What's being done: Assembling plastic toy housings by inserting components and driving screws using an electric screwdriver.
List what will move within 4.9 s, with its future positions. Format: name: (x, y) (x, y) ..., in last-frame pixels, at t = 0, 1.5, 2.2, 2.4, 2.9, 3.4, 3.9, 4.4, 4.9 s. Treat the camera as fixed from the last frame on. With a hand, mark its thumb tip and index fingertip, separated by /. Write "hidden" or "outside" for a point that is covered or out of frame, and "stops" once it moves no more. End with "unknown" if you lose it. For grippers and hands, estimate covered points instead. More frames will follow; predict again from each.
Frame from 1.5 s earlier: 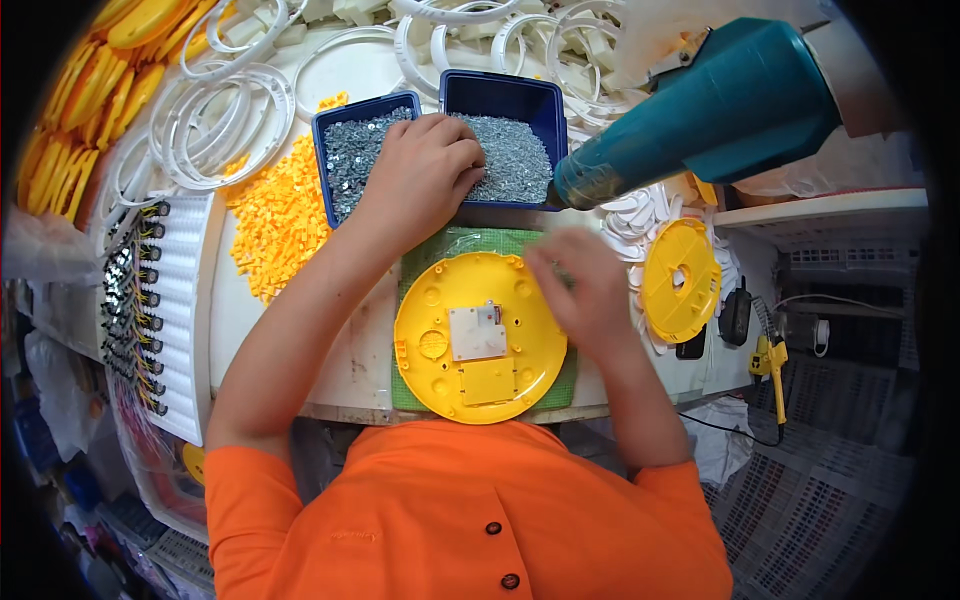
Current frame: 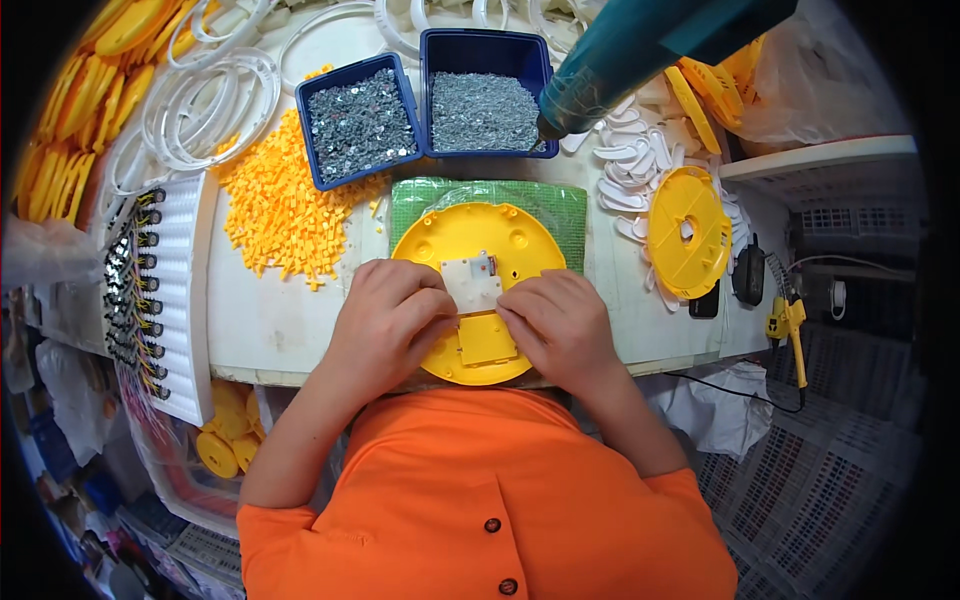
round yellow toy housing with white gearbox: (478, 294) (471, 280) (462, 277) (461, 278) (445, 279) (444, 279) (433, 287) (376, 334) (376, 334)
teal electric screwdriver: (653, 37) (652, 284) (632, 209) (607, 210) (563, 215) (605, 298) (517, 349) (674, 167) (668, 77)
left hand: (446, 327)/(446, 311) (510, 307)/(509, 229) (454, 348)/(466, 300) (453, 348)/(466, 302) (456, 345)/(464, 307) (457, 343)/(460, 308) (468, 339)/(465, 310) (202, 257)/(194, 243) (127, 262)/(125, 258)
right hand: (511, 315)/(514, 303) (691, 298)/(534, 229) (673, 229)/(515, 155) (639, 224)/(502, 172) (602, 227)/(453, 185) (654, 274)/(483, 215) (564, 370)/(457, 305) (758, 249)/(615, 84) (675, 198)/(689, 132)

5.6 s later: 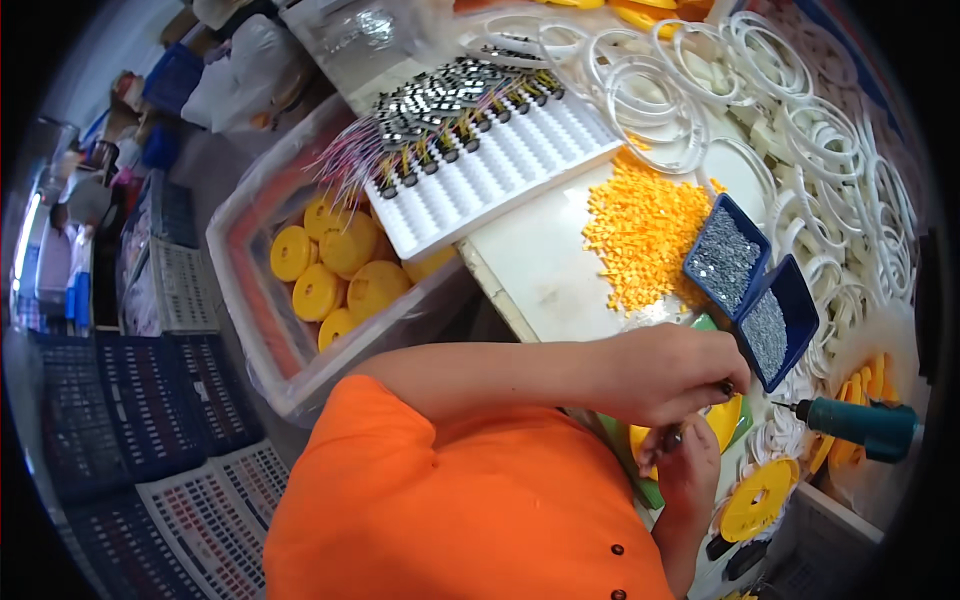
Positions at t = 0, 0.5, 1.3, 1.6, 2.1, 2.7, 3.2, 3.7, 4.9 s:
round yellow toy housing with white gearbox: (722, 420) (710, 393) (683, 414) stops
teal electric screwdriver: (862, 426) (862, 426) (862, 426) (872, 416) (818, 448) (810, 453) (794, 433) (780, 424) (811, 449)
small black speaker with wires and switch: (674, 438) (672, 397) stops
left hand: (710, 403)/(732, 388) (657, 361)/(681, 350) (701, 259)/(712, 248) (707, 251)/(712, 242) (671, 372)/(688, 370) (660, 413)/(666, 400) (657, 401)/(680, 367) (659, 400)/(691, 361) (681, 362)/(686, 354)
right hand: (696, 419)/(659, 417) (660, 401)/(682, 386) (703, 429)/(725, 417) (857, 466)/(863, 386) (813, 486)/(799, 379) (797, 505)/(779, 395) (789, 486)/(773, 379) (783, 465)/(755, 371) (805, 496)/(788, 374)

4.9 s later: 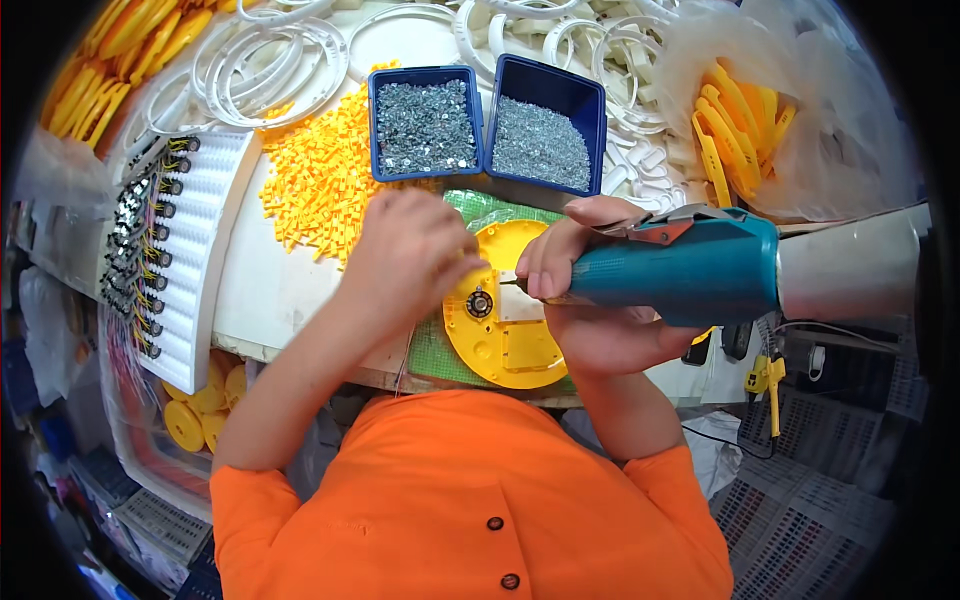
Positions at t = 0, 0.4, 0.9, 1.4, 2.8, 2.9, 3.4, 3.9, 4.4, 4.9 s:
round yellow toy housing with white gearbox: (514, 304) (514, 304) (509, 305) (507, 306) (527, 279) stops
teal electric screwdriver: (675, 270) (661, 298) (647, 311) (625, 317) (732, 136) stops
yellow soldering iron: (775, 378) (775, 378) (775, 378) (775, 378) (775, 378) (775, 378) (775, 378) (778, 420) (665, 407) (623, 387)
small black speaker with wires and switch: (478, 303) (480, 303) (482, 303) (483, 302) (485, 274) stops
left hand: (468, 259)/(463, 249) (484, 321)/(478, 308) (472, 367)/(484, 296) (469, 368)/(486, 300) (398, 377)/(412, 370) (408, 401)/(427, 396) (376, 290)/(382, 282) (410, 239)/(408, 230) (477, 362)/(486, 358) (485, 316)/(488, 311)
right hand: (729, 310)/(569, 188) (721, 335)/(550, 227) (698, 339)/(554, 244) (684, 354)/(542, 255) (656, 359)/(666, 335) (620, 382)/(628, 364) (719, 378)/(718, 366) (769, 398)/(767, 400) (649, 417)/(660, 384) (622, 404)/(636, 381)

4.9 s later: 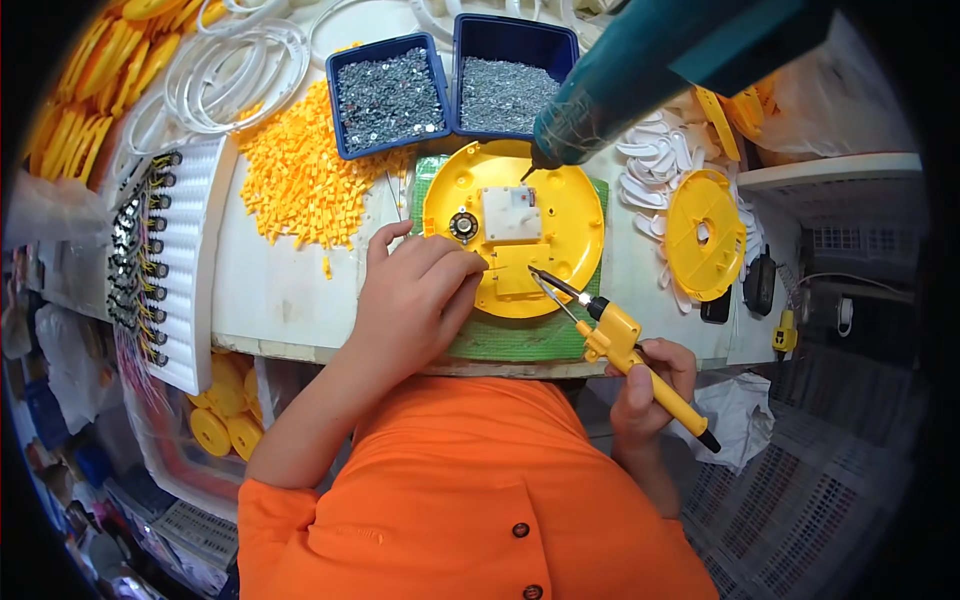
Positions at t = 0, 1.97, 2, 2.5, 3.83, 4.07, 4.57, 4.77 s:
yellow soldering iron: (627, 349) (607, 335) (608, 333) (625, 334) (633, 365) stops
left hand: (474, 285)/(475, 278) (472, 271)/(465, 261) (472, 271)/(465, 261) (385, 265)/(407, 250) (513, 297)/(519, 286) (521, 288)/(524, 281) stops
right hand: (634, 370)/(649, 343) (616, 363)/(644, 324) (617, 363)/(644, 323) (630, 366)/(655, 321) (623, 386)/(645, 356) (616, 385)/(637, 355) (624, 385)/(642, 352) (629, 388)/(649, 353)

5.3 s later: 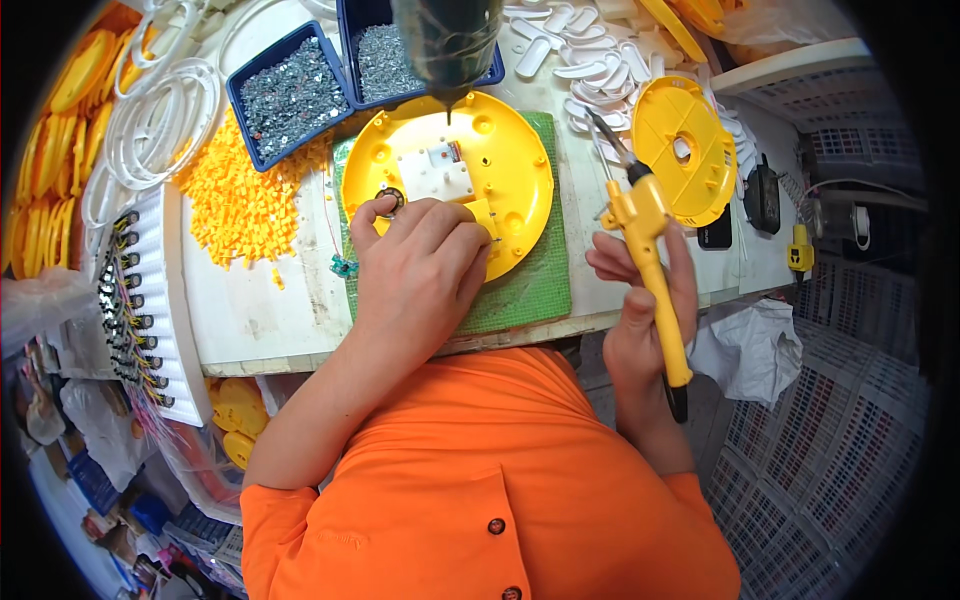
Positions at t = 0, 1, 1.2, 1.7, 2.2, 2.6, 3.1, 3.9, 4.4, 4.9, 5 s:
round yellow toy housing with white gearbox: (447, 187) (455, 251) stops
yellow soldering iron: (643, 237) (569, 226) (605, 228) (580, 244) (607, 270) (570, 294) (570, 295) (602, 273) (581, 280) (607, 271) (609, 271)
left hand: (476, 248)/(477, 243) (226, 222)/(242, 224) (420, 282)/(414, 275) (506, 304)/(501, 288) (434, 226)/(422, 221) (435, 225)/(425, 223) (441, 223)/(431, 221) stops
right hand: (641, 301)/(656, 218) (555, 270)/(565, 223) (571, 275)/(589, 239) (539, 292)/(566, 247) (608, 298)/(622, 236) (586, 322)/(594, 275) (586, 323)/(595, 275) (620, 299)/(621, 253) (601, 305)/(597, 261) (636, 290)/(622, 252) (637, 293)/(623, 253)

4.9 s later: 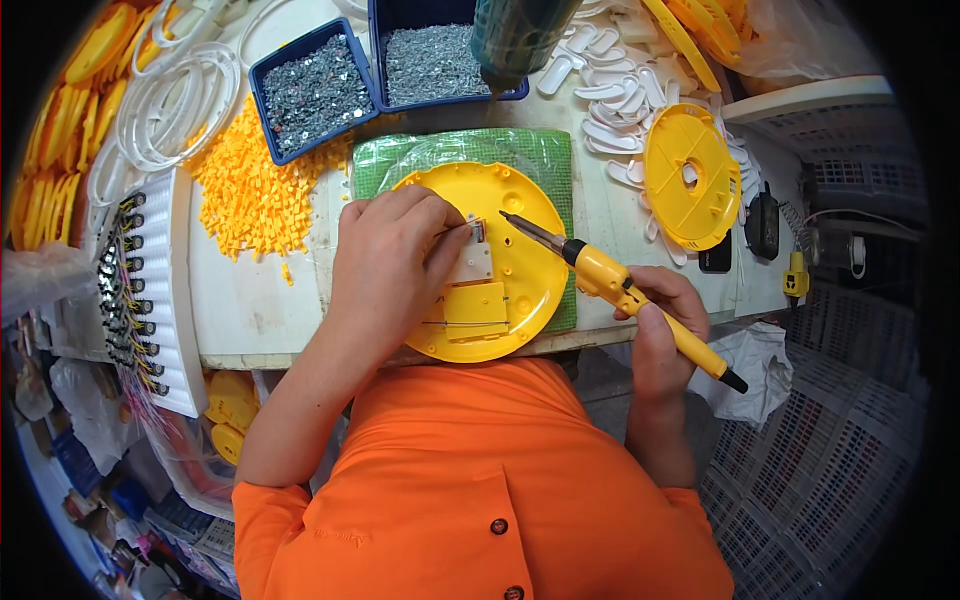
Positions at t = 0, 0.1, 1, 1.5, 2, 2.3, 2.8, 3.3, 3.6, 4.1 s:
round yellow toy housing with white gearbox: (474, 262) (474, 262) (474, 262) (474, 262) (474, 262) (474, 262) (474, 262) (474, 262) (469, 246) (447, 257)
yellow soldering iron: (619, 289) (621, 290) (608, 292) (603, 293) (612, 285) (730, 273) (813, 299) (815, 287) stops
left hand: (459, 232)/(447, 232) (460, 233)/(447, 231) (453, 253)/(453, 243) (455, 250)/(453, 243) (454, 248)/(452, 241) (442, 248)/(436, 245) (351, 267)/(347, 248) (372, 323)/(368, 301) (364, 320)/(381, 302) (312, 250)/(303, 239)
right hand: (641, 308)/(630, 271) (642, 311)/(631, 273) (633, 309)/(617, 278) (624, 309)/(609, 277) (639, 305)/(620, 272) (749, 303)/(739, 268) (822, 308)/(818, 297) (682, 264)/(685, 253) (379, 325)/(348, 298) (396, 313)/(369, 281)

